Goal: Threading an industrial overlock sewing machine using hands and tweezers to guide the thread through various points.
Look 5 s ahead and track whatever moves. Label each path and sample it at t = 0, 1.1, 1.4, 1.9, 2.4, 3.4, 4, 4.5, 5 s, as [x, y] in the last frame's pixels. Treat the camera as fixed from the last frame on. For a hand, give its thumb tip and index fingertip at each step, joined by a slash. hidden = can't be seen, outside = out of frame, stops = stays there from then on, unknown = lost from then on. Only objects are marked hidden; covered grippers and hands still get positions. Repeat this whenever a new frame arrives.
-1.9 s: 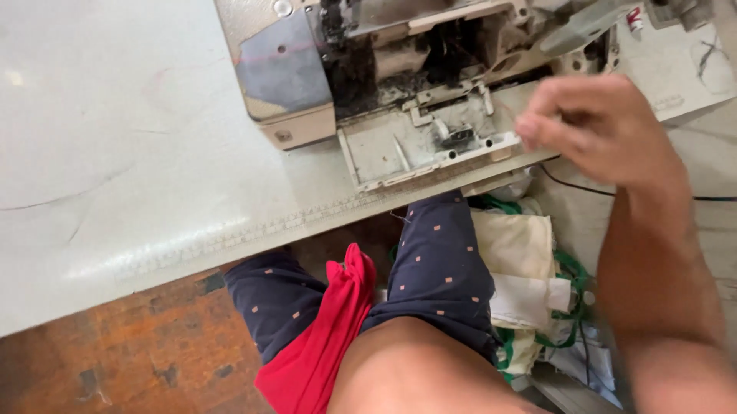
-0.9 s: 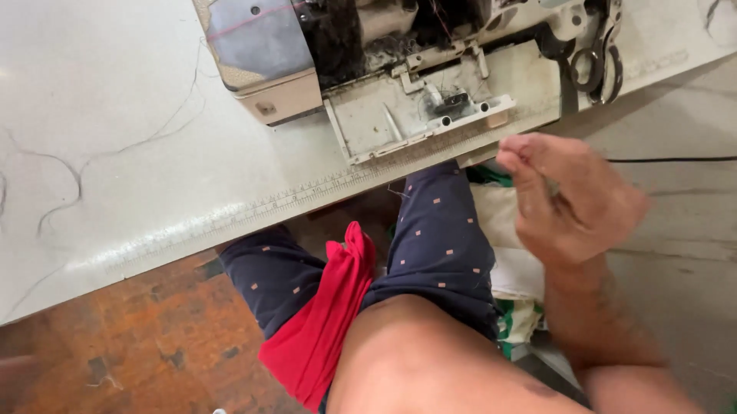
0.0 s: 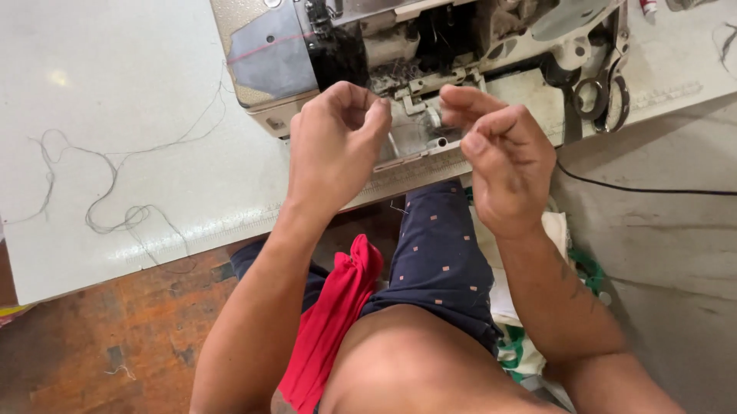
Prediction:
thin red thread: [415, 101] [403, 106] [423, 111] [389, 84] [399, 91] [404, 85] [389, 85] [399, 68] [406, 70]
left hand: [386, 106]/[386, 113] [398, 78]/[398, 72] [398, 105]/[399, 103] [398, 109]/[396, 112] [397, 94]/[391, 98] [399, 85]/[395, 88] [375, 88]/[373, 84] [363, 113]/[341, 87] [407, 95]/[410, 97]
right hand: [469, 126]/[470, 142] [410, 133]/[407, 144] [462, 140]/[471, 150] [373, 48]/[377, 52] [396, 86]/[405, 91] [408, 75]/[408, 80] [394, 54]/[404, 59] [406, 56]/[413, 55] [417, 50]/[420, 41]

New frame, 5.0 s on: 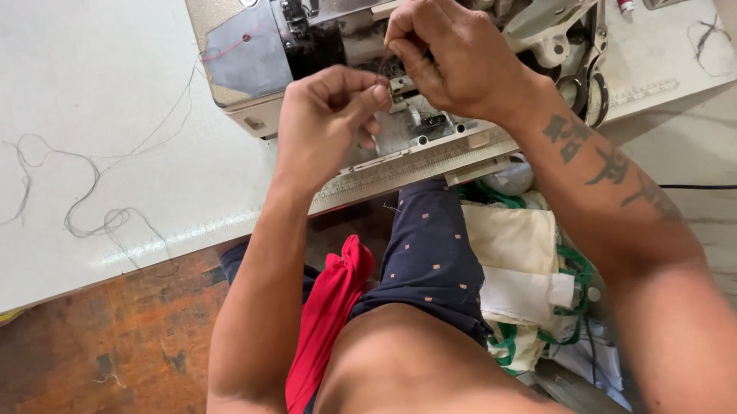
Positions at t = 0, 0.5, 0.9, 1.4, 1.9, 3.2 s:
large metal scissors: [595, 67] [595, 67] [595, 67] [649, 167] [489, 247] [627, 57]
thin red thread: [383, 67] [375, 124] [380, 139] [367, 130] [362, 133] hidden
left hand: [385, 91]/[389, 93] [367, 162]/[360, 175] [361, 170]/[362, 178] [349, 191]/[354, 194] [349, 197]/[352, 199] [71, 90]/[80, 98]
right hand: [395, 47]/[398, 37] [397, 37]/[397, 50] [586, 79]/[610, 67] [650, 205]/[637, 207] [586, 299]/[497, 245] [594, 99]/[613, 87]

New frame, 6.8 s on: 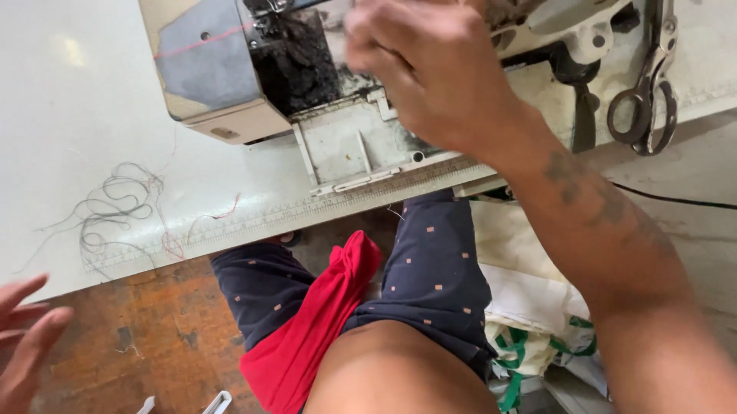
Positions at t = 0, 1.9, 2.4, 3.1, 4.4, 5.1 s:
large metal scissors: [655, 71] [655, 71] [655, 71] [611, 89] outside [706, 35]
white hinged machine front cover: [374, 147] [374, 147] [374, 147] [374, 147] [374, 147] [431, 70]
thin red thread: hidden [355, 179] [405, 213] [339, 95] [369, 220] hidden
left hand: [73, 297]/[56, 262] [355, 192]/[347, 187] [400, 212]/[387, 199] [424, 185]/[403, 191] [342, 216]/[344, 221] [346, 20]/[341, 9]

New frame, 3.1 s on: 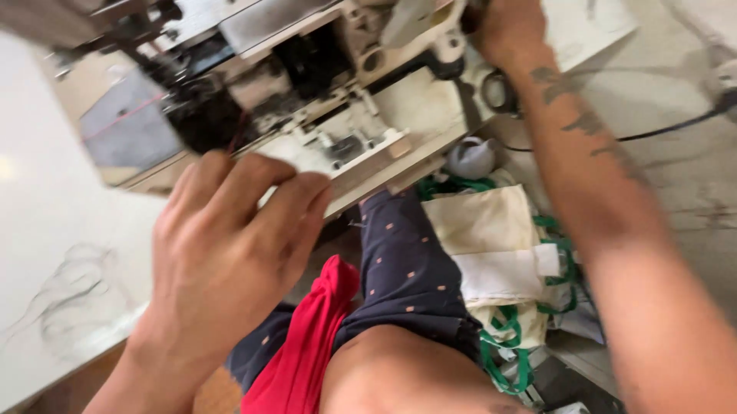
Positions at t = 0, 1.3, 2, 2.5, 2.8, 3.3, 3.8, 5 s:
large metal scissors: [491, 78] [572, 18] [448, 35] stops
metal tweezers: hidden hidden [331, 151] [326, 164] [323, 173] [317, 188] [322, 187] [314, 181]
white hinged machine front cover: [328, 144] [328, 144] [322, 98] [322, 145] [292, 156] stops
thin red thread: [238, 132] [305, 229] hidden hidden hidden [290, 182] [282, 176] [269, 169]
left hand: [328, 183]/[313, 192] [281, 231]/[285, 235] [240, 78]/[234, 71] [268, 150]/[263, 154] [262, 172]/[273, 163] [277, 191]/[291, 180] [281, 187]/[291, 179] [270, 181]/[278, 172]
right hand: [476, 19]/[492, 23] [501, 47]/[481, 45] [430, 169]/[430, 163] [340, 217]/[341, 211] [391, 194]/[385, 167] [327, 206]/[319, 174] [322, 193]/[315, 171] [306, 183]/[301, 166]

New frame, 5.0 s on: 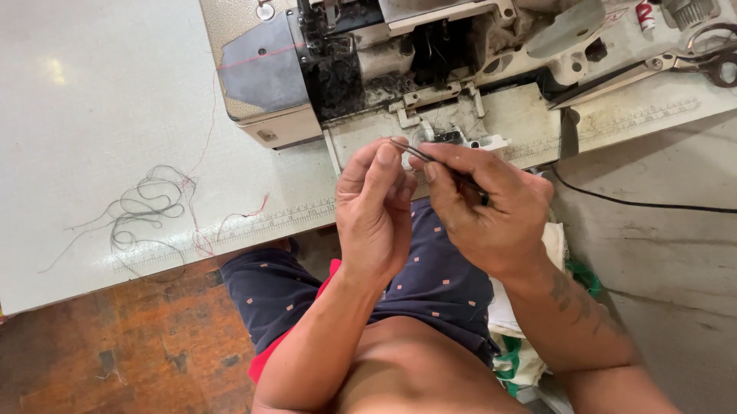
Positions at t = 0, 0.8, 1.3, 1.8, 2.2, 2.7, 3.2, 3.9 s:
metal tweezers: [438, 166] [386, 50] [375, 48] [374, 45] [372, 45] [377, 49] stops
left hand: [387, 153]/[395, 146] [311, 111]/[297, 85] stops
right hand: [431, 165]/[433, 147] [396, 56]/[395, 43] [395, 50]/[399, 50] [394, 48]/[397, 46] [390, 49]/[393, 44] [390, 54]/[387, 38] stops

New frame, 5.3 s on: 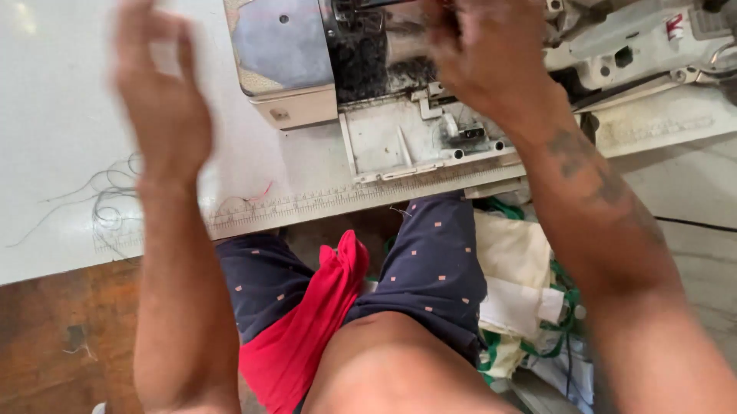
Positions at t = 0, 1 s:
left hand: [212, 37]/outside [421, 168]/[430, 159]

